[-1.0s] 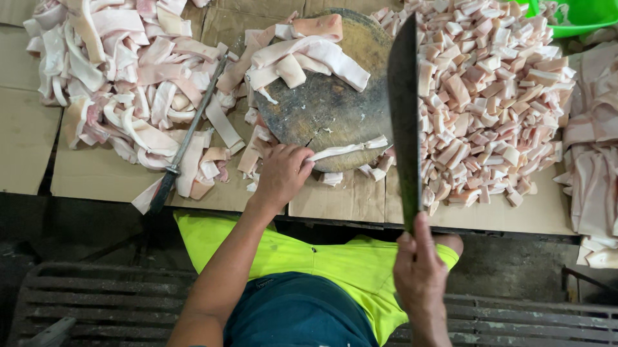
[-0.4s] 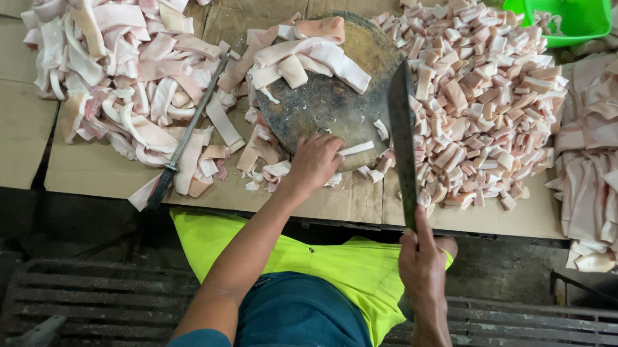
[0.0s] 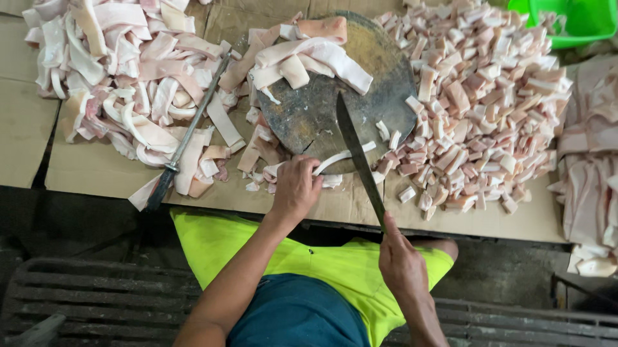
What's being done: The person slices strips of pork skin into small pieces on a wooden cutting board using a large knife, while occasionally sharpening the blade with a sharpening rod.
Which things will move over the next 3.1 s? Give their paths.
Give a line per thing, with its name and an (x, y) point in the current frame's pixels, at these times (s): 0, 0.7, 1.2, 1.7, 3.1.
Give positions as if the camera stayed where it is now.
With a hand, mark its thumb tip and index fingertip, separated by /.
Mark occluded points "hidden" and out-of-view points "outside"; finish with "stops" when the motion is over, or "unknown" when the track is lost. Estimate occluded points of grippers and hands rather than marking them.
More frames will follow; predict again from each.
large knife: (363, 167) (382, 165) (432, 140) (384, 160) (415, 176)
thin pork skin strip: (341, 155) (327, 153) (344, 149) (346, 150) (357, 167)
left hand: (321, 178)/(315, 162) (324, 162)/(319, 152) (331, 171)/(326, 144) (335, 162)/(336, 146) (356, 175)/(364, 157)
right hand: (385, 239)/(387, 212) (401, 236)/(404, 210) (430, 244)/(442, 221) (397, 244)/(406, 219) (404, 250)/(422, 225)

